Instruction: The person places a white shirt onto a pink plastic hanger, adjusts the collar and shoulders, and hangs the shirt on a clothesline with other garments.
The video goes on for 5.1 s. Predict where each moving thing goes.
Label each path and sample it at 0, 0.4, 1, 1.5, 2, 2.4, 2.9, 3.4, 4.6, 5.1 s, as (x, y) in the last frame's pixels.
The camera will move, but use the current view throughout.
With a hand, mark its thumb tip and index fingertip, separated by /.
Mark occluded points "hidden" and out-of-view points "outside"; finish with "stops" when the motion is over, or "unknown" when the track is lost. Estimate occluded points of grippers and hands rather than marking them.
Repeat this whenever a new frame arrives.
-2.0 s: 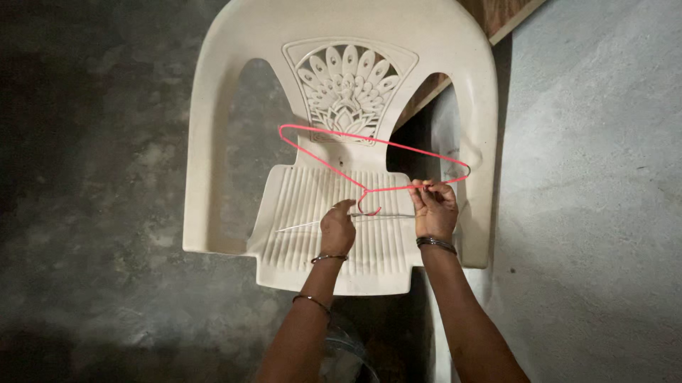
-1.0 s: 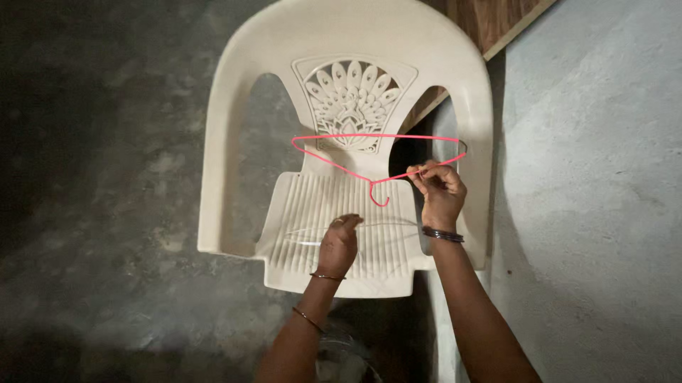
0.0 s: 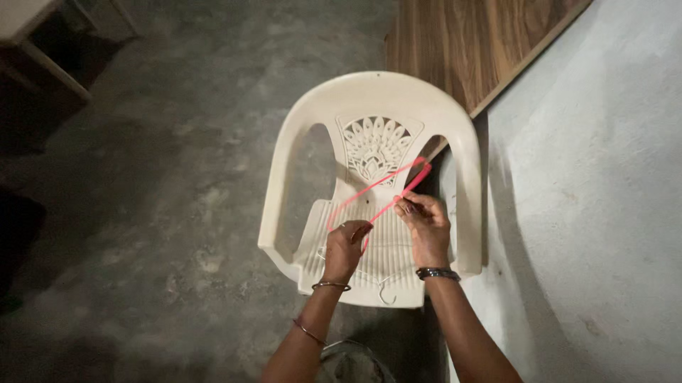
pink plastic hanger: (377, 199) (365, 203) (360, 247) (374, 295) (390, 381) outside outside outside outside outside
left hand: (367, 227)/(368, 222) (365, 236)/(369, 227) (362, 251)/(367, 246) (360, 278)/(364, 272) (381, 373)/(380, 354) outside outside outside outside outside
right hand: (410, 209)/(414, 201) (380, 241)/(382, 224) (379, 267)/(375, 253) (389, 294)/(389, 283) (402, 368)/(400, 357) outside outside outside outside/(347, 382) outside

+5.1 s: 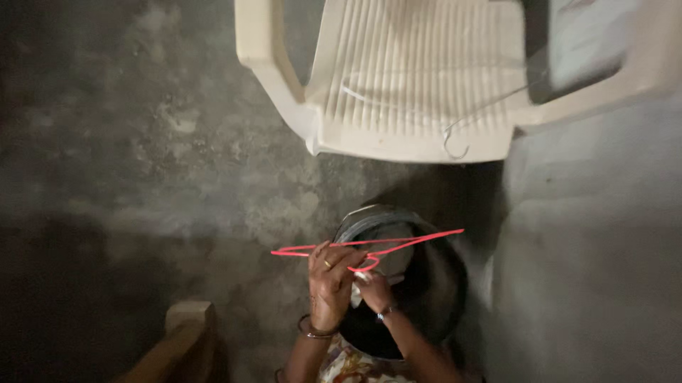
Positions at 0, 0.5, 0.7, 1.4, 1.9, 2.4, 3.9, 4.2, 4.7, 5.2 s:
pink plastic hanger: (369, 247) (385, 286) (400, 310) (432, 322) (608, 378) outside hidden hidden hidden hidden
white collared shirt: (378, 266) (384, 316) (370, 332) outside outside outside hidden hidden hidden hidden
left hand: (354, 267)/(362, 252) (371, 301)/(383, 286) (378, 339)/(395, 311) (408, 344)/(443, 319) outside/(610, 366) outside unknown
right hand: (350, 276)/(351, 269) (386, 322)/(391, 316) (405, 333)/(406, 317) (473, 319)/(472, 295) (475, 347)/(496, 293) outside/(572, 338) unknown

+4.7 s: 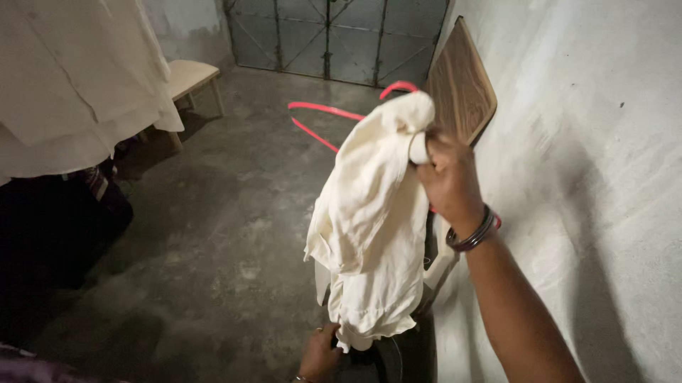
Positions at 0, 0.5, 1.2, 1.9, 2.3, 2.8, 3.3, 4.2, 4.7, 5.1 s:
pink plastic hanger: (396, 154) (427, 106) (400, 249) (381, 253) (372, 261) (374, 254) (383, 242) (400, 255) (403, 254) (409, 251)
white collared shirt: (371, 223) (398, 205) (368, 283) (364, 296) (361, 295) (364, 291) (364, 279) (368, 280) (371, 279) (363, 280)
left hand: (341, 346)/(338, 324) (343, 327)/(349, 309) (343, 279)/(342, 269) (356, 258)/(351, 254) (356, 255)/(352, 250) (360, 261)/(352, 250) (332, 278)/(357, 256) (329, 258)/(358, 235) (334, 249)/(361, 224) (334, 240)/(363, 225)
right hand: (422, 160)/(406, 141) (472, 110)/(457, 86) (399, 245)/(396, 234) (382, 259)/(380, 253) (369, 264)/(370, 251) (376, 250)/(374, 243) (383, 238)/(383, 232) (402, 252)/(405, 247) (404, 251)/(407, 248) (410, 247)/(413, 243)

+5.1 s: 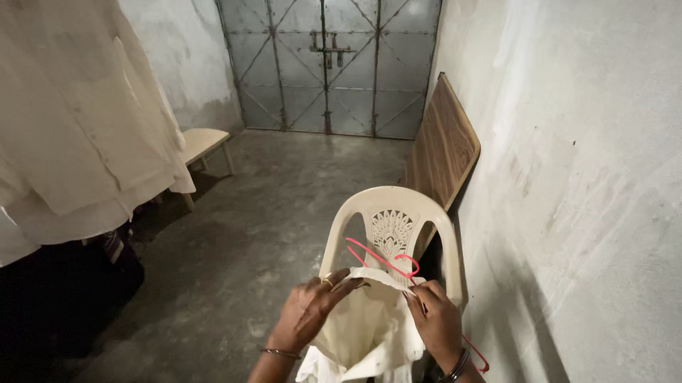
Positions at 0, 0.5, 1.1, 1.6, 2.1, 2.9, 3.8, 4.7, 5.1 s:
pink plastic hanger: (410, 300) (405, 303) (416, 295) (430, 327) (418, 328) (398, 334) (414, 334) (404, 324) (381, 323)
white collared shirt: (364, 335) (365, 332) (355, 331) (348, 330) (350, 333) (357, 340) (351, 338) (344, 343) (331, 346)
left hand: (332, 296)/(359, 278) (336, 292)/(359, 271) (325, 284)/(345, 267) (314, 279)/(335, 262) (318, 282)/(342, 267) (329, 289)/(353, 272) (322, 289)/(346, 271) (327, 275)/(344, 263) (346, 279)/(362, 268)
right hand: (410, 296)/(413, 291) (403, 297)/(407, 296) (431, 293)/(429, 283) (458, 318)/(460, 307) (435, 324)/(435, 313) (416, 327)/(412, 315) (428, 327)/(427, 315) (418, 308)/(412, 303) (385, 304)/(389, 283)

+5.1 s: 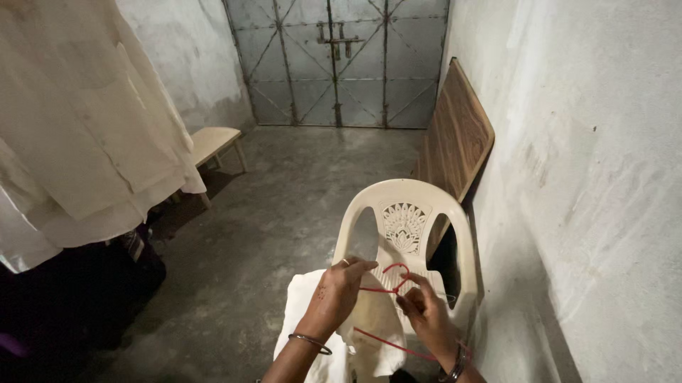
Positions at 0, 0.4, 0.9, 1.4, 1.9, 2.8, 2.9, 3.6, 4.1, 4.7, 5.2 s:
pink plastic hanger: (394, 317) (394, 316) (428, 287) (439, 282) (424, 291) (379, 270) (378, 263) (366, 274) (348, 274) (333, 280) (333, 271)
white collared shirt: (343, 338) (344, 336) (383, 330) (378, 331) (381, 333) (352, 324) (349, 320) (350, 321) (345, 324) (337, 325) (321, 323)
left hand: (358, 273)/(374, 262) (365, 302)/(381, 282) (327, 291)/(338, 275) (330, 284)/(327, 274) (352, 294)/(353, 288) (334, 273)/(336, 262) (329, 269)/(328, 259) (307, 277)/(309, 268) (286, 278)/(293, 268) (271, 264)/(279, 253) (266, 261)/(274, 244)
right hand: (399, 298)/(403, 277) (398, 304)/(394, 298) (440, 274)/(431, 269) (454, 269)/(447, 266) (427, 277)/(427, 279) (469, 244)/(475, 233) (464, 266)/(464, 259) (415, 270)/(411, 266) (431, 257)/(423, 248) (430, 283)/(417, 262) (408, 281)/(410, 264)

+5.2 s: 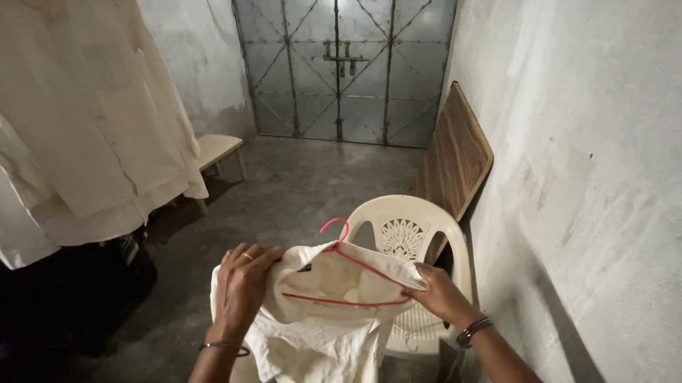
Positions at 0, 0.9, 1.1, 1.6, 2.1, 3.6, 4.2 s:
pink plastic hanger: (332, 279) (345, 274) (345, 267) (354, 275) (359, 282) (372, 285) (381, 266)
white collared shirt: (320, 330) (355, 327) (355, 326) (347, 324) (356, 328) (373, 329) (376, 322)
left hand: (270, 265)/(279, 249) (296, 298)/(308, 272) (302, 292)/(311, 267) (312, 289)/(317, 278) (313, 292)/(318, 284) (344, 292)/(343, 283) (337, 302)/(364, 288)
right hand: (403, 291)/(405, 275) (410, 269)/(415, 252) (382, 290)/(383, 271) (426, 274)/(428, 264) (411, 270)/(409, 252) (431, 274)/(422, 263) (436, 257)/(427, 248)

